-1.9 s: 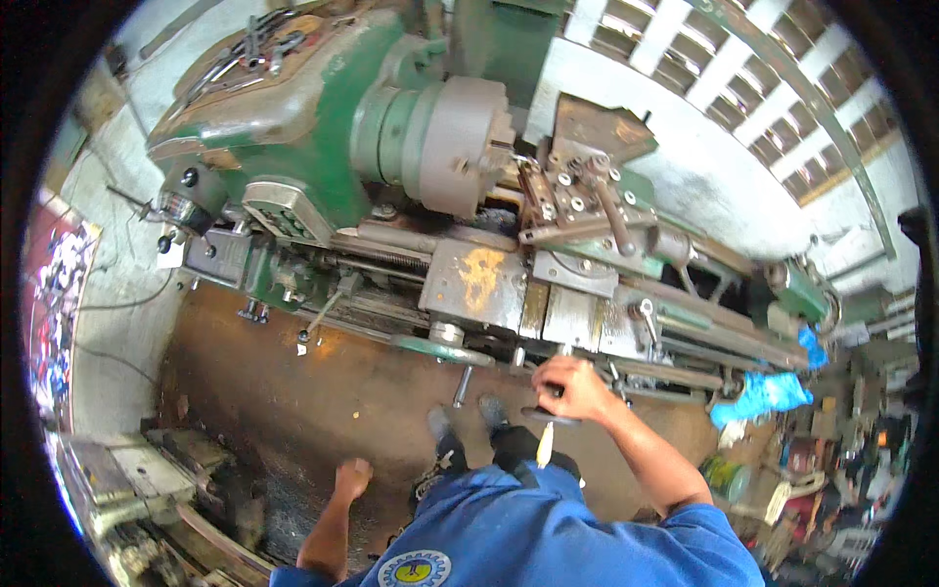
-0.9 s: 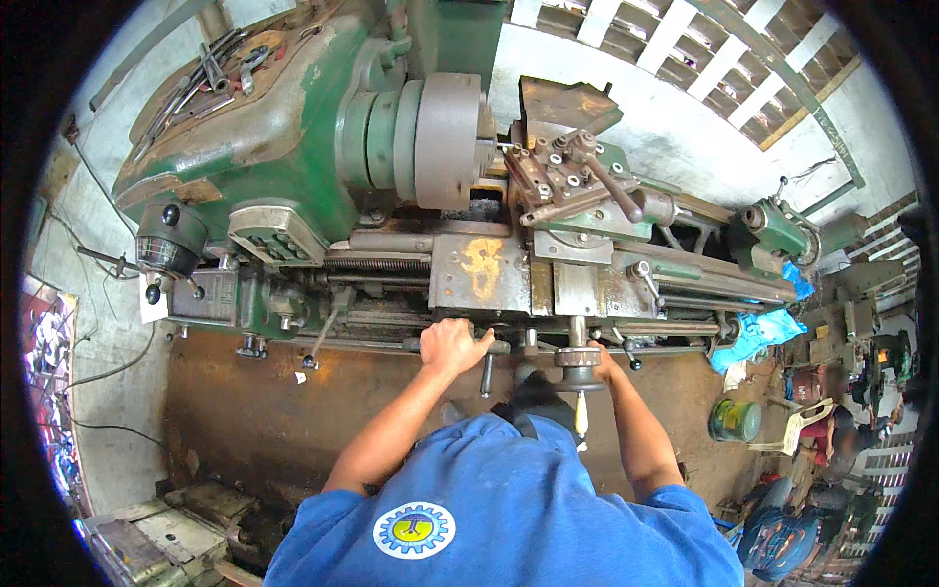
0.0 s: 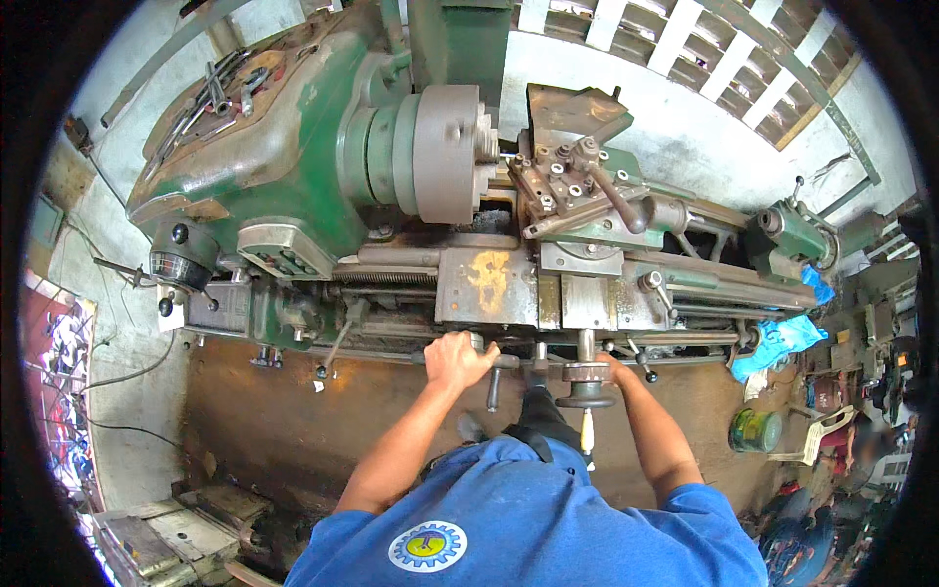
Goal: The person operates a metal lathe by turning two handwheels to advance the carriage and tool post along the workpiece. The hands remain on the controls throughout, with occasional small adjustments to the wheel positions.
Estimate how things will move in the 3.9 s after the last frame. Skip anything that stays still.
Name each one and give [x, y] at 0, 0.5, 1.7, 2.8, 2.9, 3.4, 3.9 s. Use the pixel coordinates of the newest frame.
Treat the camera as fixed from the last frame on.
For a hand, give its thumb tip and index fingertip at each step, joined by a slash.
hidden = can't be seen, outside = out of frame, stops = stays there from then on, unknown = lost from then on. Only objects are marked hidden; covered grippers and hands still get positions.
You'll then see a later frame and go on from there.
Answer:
right hand: [588, 400]/[580, 374] [583, 392]/[581, 370] [584, 387]/[583, 360] [586, 379]/[579, 348] stops

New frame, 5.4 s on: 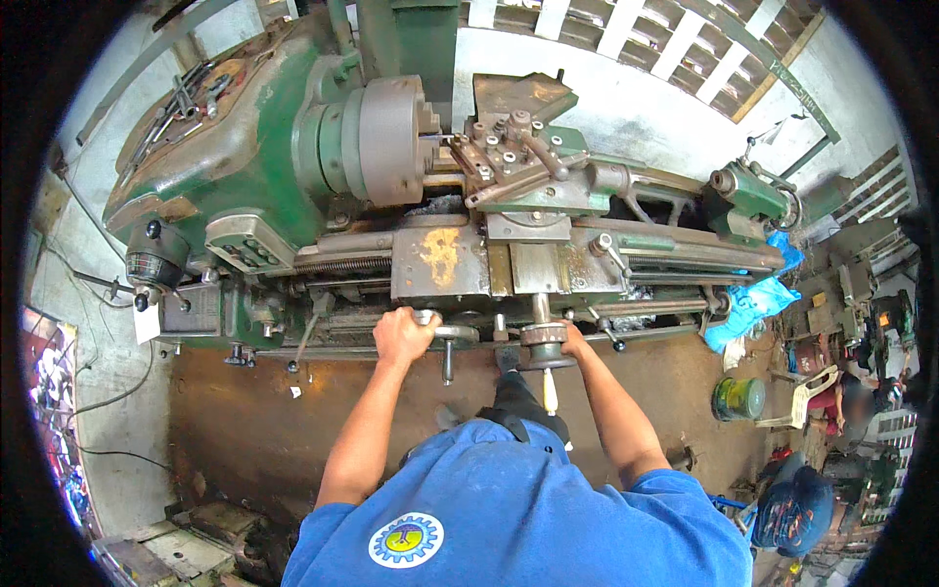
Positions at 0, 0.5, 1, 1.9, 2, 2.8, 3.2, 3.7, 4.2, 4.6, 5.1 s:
right hand: [553, 349]/[546, 323] [539, 327]/[561, 322] [527, 336]/[559, 315] [528, 340]/[559, 321] [528, 341]/[559, 321] [528, 336]/[558, 316] [528, 336]/[558, 317] [528, 335]/[557, 316] [528, 336]/[558, 314] [527, 336]/[557, 316] [530, 341]/[566, 319]

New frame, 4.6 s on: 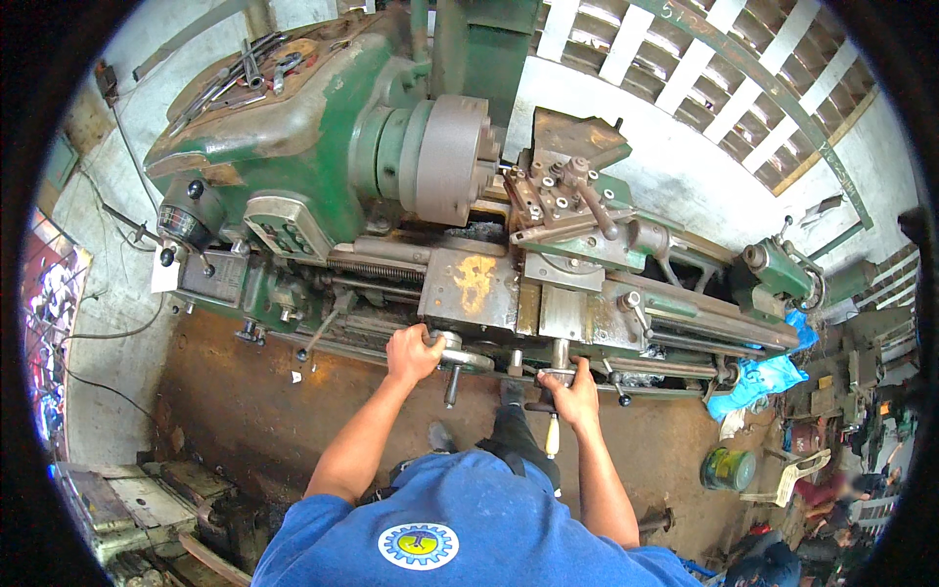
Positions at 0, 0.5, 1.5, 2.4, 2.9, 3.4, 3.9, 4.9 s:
cross-slide handwheel with cream handle: [555, 406] [557, 405] [556, 402] [553, 401] [554, 404] [532, 391] stops
left hand: [442, 338]/[424, 343] [443, 338]/[424, 343] [439, 336]/[422, 340] [434, 335]/[421, 339] [435, 336]/[420, 342] [416, 321]/[402, 332] [433, 319]/[415, 324] [436, 327]/[416, 339]
right hand: [541, 377]/[572, 362] [542, 381]/[580, 365] [553, 370]/[572, 356] [554, 367]/[557, 360] [555, 373]/[558, 362] [538, 361]/[548, 355] stops

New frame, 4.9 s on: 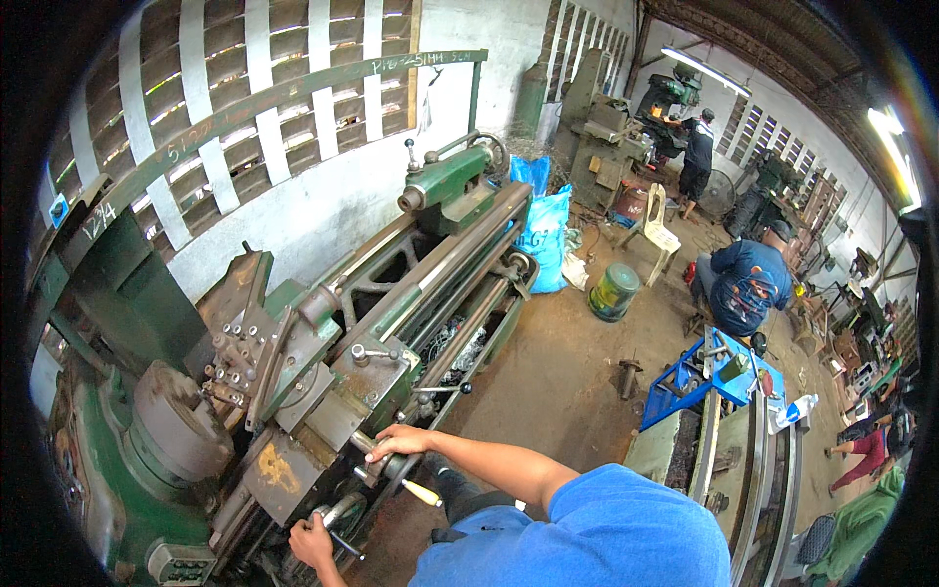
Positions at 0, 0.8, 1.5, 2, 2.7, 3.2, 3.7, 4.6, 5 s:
cross-slide handwheel with cream handle: [401, 473] [402, 473] [422, 460] stops
right hand: [369, 459]/[379, 444] [368, 461]/[378, 443] [384, 445]/[391, 427] [386, 443]/[397, 423] [390, 440]/[396, 427] [392, 439]/[392, 430] [387, 440]/[388, 438] stops

